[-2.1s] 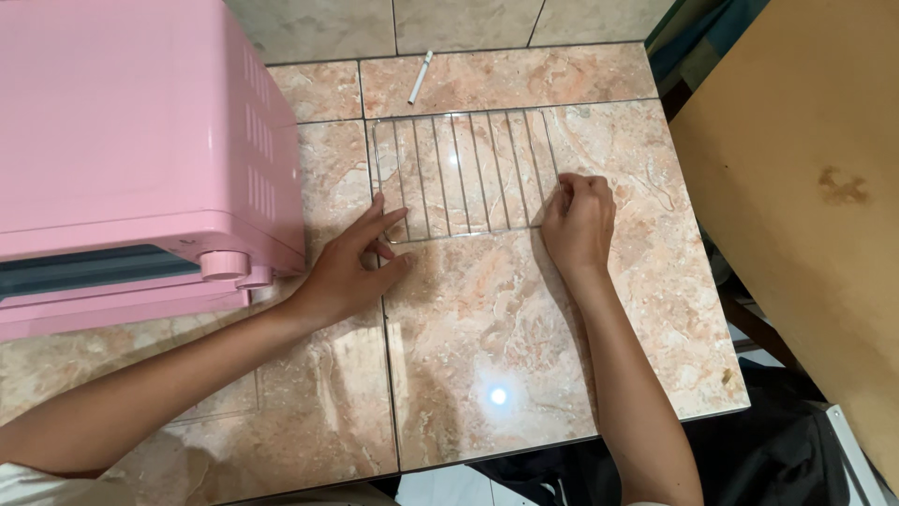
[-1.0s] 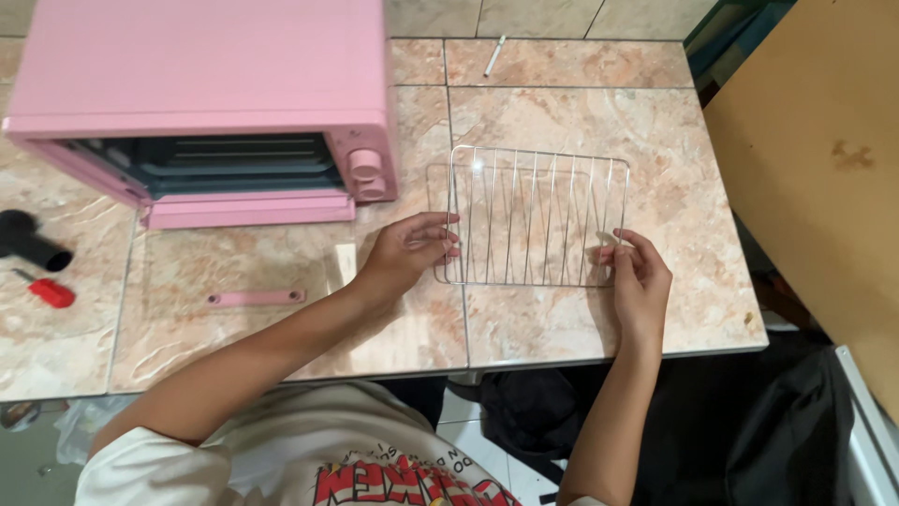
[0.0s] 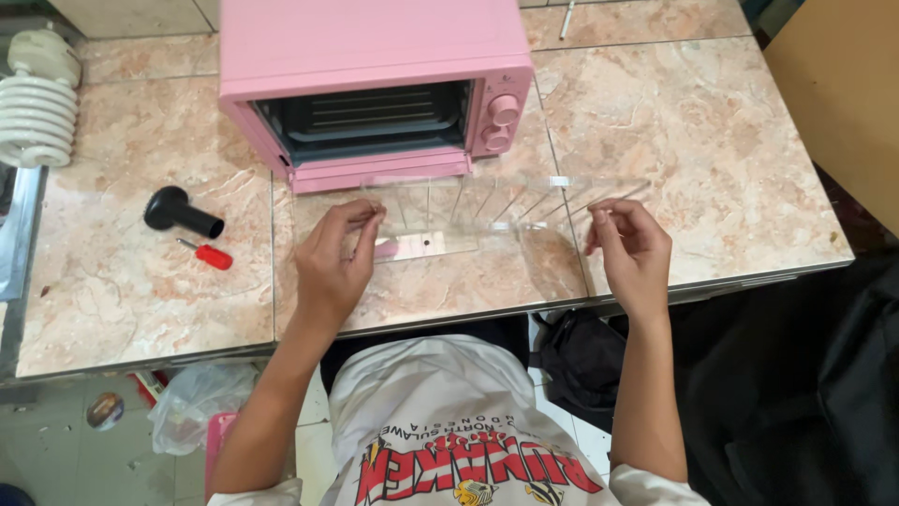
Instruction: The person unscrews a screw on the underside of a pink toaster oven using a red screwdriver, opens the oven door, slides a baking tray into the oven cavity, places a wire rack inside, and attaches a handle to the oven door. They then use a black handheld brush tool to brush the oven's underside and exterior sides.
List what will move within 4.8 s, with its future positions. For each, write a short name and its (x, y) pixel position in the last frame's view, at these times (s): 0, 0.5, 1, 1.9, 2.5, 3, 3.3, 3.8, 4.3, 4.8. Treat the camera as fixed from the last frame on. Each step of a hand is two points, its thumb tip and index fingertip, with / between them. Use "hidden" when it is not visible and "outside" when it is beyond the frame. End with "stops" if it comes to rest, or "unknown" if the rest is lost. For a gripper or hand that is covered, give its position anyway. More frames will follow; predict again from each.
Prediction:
metal wire rack: (499, 204) (428, 228) (416, 230) (409, 201) (375, 192) (373, 171) (373, 161) (372, 148) (372, 144) (369, 129)
left hand: (375, 218)/(369, 205) (320, 227)/(316, 218) (316, 230)/(310, 217) (305, 239)/(312, 229) (284, 219)/(302, 218) (279, 197)/(297, 195) (278, 188)/(296, 186) (275, 171)/(294, 170) (272, 162)/(292, 162) (314, 181)/(327, 170)
right hand: (597, 213)/(592, 207) (547, 224)/(546, 211) (532, 224)/(531, 208) (523, 216)/(519, 210) (474, 228)/(478, 182) (472, 204)/(474, 167) (470, 196)/(473, 161) (472, 180)/(468, 159) (443, 194)/(422, 193) (439, 156)/(419, 157)

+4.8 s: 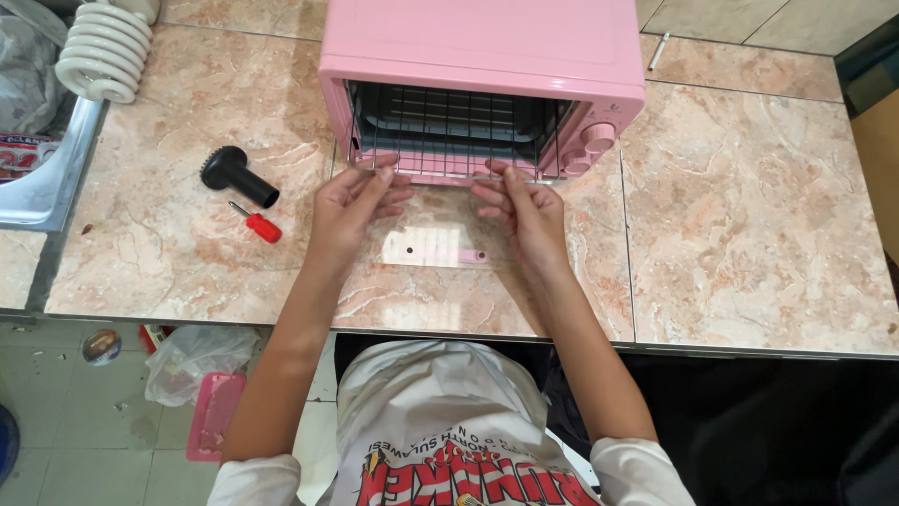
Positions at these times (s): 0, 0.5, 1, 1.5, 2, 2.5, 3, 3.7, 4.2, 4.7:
metal wire rack: (454, 132) (452, 117) (451, 109) (451, 103) stops
glass oven door with pink handle: (445, 225) (445, 225) (445, 225) (445, 225) (445, 225) (445, 225) (445, 225) (444, 224) (447, 223) (448, 190)
left hand: (381, 173)/(393, 163) (388, 136)/(404, 131) (390, 112)/(413, 118) (395, 96)/(415, 107) (405, 108)/(414, 119) (409, 106)/(420, 122) (409, 101)/(424, 128) (415, 259)/(407, 224) (411, 262)/(413, 243) (417, 205)/(411, 187)
right hand: (512, 171)/(489, 167) (502, 139)/(480, 146) (500, 120)/(478, 131) (498, 106)/(474, 115) (505, 118)/(481, 133) (510, 115)/(482, 144) (506, 111)/(482, 151) (464, 275)/(470, 246) (484, 267)/(479, 243) (502, 222)/(508, 210)

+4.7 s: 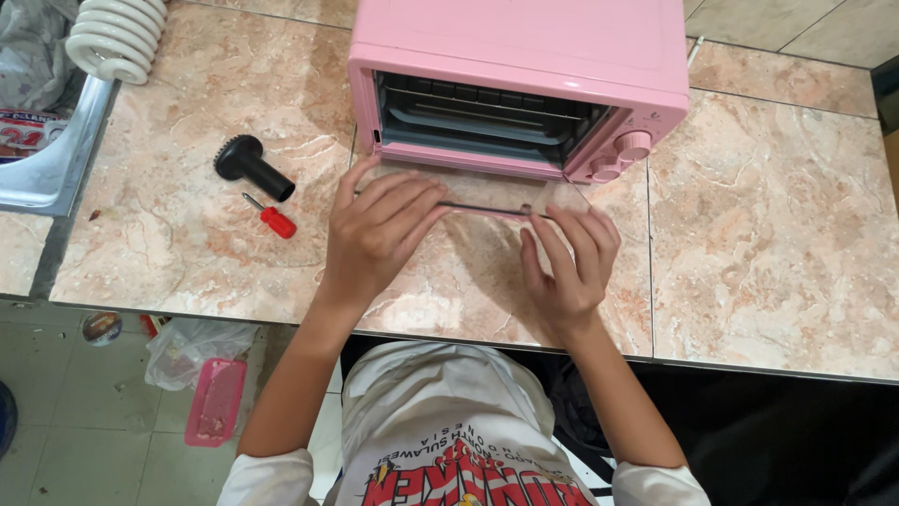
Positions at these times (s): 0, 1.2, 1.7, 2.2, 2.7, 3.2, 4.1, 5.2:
pink toaster oven: (515, 77) (515, 77) (515, 77) (515, 77) (515, 74) (531, 106) (530, 104) (544, 119)
glass oven door with pink handle: (475, 194) (485, 136) (485, 124) (485, 124) (481, 126) (457, 142) (448, 134) hidden
left hand: (443, 208)/(439, 190) (434, 125)/(447, 122) (434, 117)/(442, 116) (371, 137)/(336, 106) (411, 150)/(348, 109) (382, 91)/(346, 59) (560, 285)/(510, 226) (396, 188)/(428, 165)
right hand: (529, 230)/(538, 219) (529, 132)/(503, 141) (530, 123)/(503, 131) (671, 158)/(673, 150) (660, 167)/(636, 139) (588, 270)/(608, 230) (695, 162)/(669, 131) (575, 270)/(606, 237)

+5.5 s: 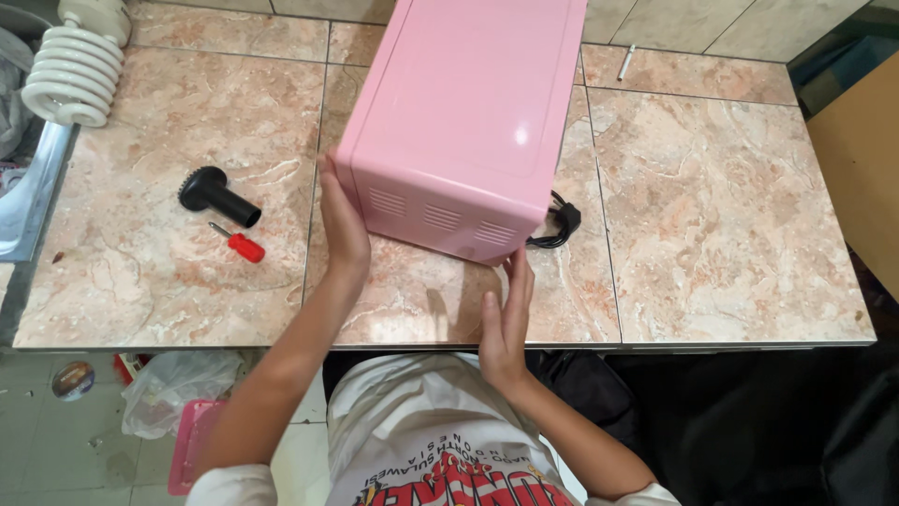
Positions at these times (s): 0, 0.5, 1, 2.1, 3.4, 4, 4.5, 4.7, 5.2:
pink toaster oven: (461, 129) (459, 118) (461, 112) (486, 101) stops
black brush attachment: (216, 195) (216, 195) (216, 195) (216, 195) (216, 195) (218, 194) (241, 191) (267, 196) (369, 158)
left hand: (318, 159)/(349, 136) (332, 180)/(310, 165) (491, 283)/(435, 233) (322, 159)/(345, 134) (336, 184)/(317, 152) (192, 189)/(178, 176) (222, 193)/(203, 169) (244, 200)/(227, 178) (287, 171)/(292, 159)
right hand: (490, 294)/(519, 246) (564, 173)/(550, 162) outside (619, 172)/(618, 146) (600, 219)/(609, 206) (377, 261)/(375, 248) (266, 234)/(265, 172) (273, 231)/(274, 187) (388, 192)/(375, 150)

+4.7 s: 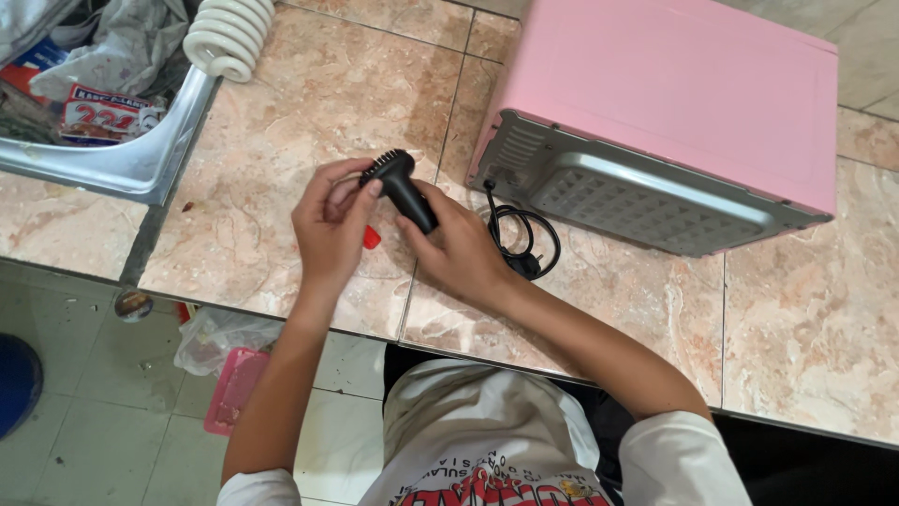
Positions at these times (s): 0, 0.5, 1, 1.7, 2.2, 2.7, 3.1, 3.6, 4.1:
black brush attachment: (400, 187) (522, 173) (511, 176) (501, 154) (498, 168) (492, 184) (527, 173) (539, 168) (526, 192)
left hand: (376, 187)/(364, 162) (430, 168)/(436, 155) (473, 148)/(482, 125) (448, 152)/(474, 140) (449, 153)/(473, 139) (448, 154)/(472, 142) (449, 156)/(470, 144) (455, 156)/(472, 145) (466, 164)/(472, 147)
right hand: (402, 225)/(411, 181) (530, 210)/(539, 169) (523, 216)/(520, 176) (510, 193)/(512, 153) (502, 208)/(507, 168) (504, 218)/(501, 181) (531, 208)/(542, 176) (548, 202)/(561, 174) (535, 225)/(540, 192)

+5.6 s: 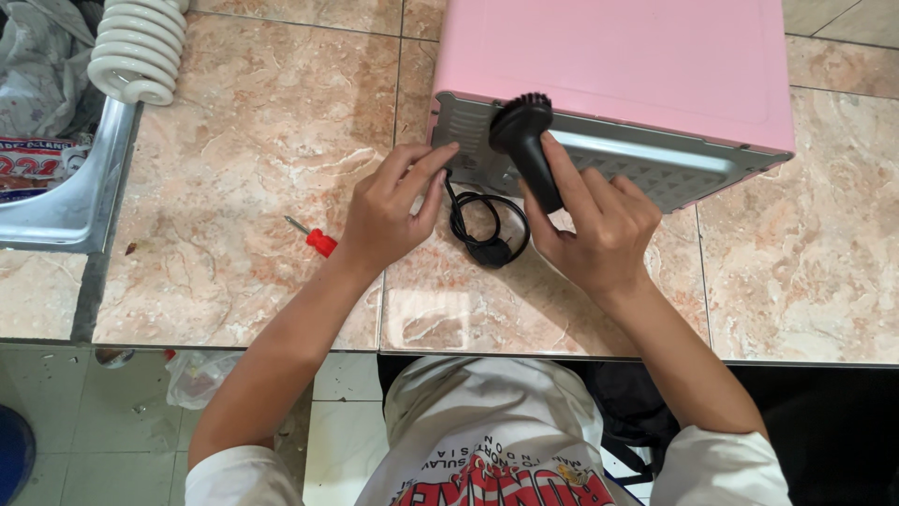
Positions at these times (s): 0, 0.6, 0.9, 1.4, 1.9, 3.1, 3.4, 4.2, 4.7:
black brush attachment: (527, 143) (565, 156) (515, 186) (519, 196) (536, 183) (523, 206) stops
left hand: (436, 174)/(450, 148) (455, 185)/(475, 150) (455, 181)/(474, 149) (453, 183)/(475, 150) (453, 186)/(477, 154) (467, 199)/(491, 175) stops
right hand: (534, 182)/(549, 140) (562, 193)/(592, 151) (527, 223)/(528, 184) (533, 233)/(531, 194) (548, 215)/(556, 181) (537, 240)/(536, 205) stops

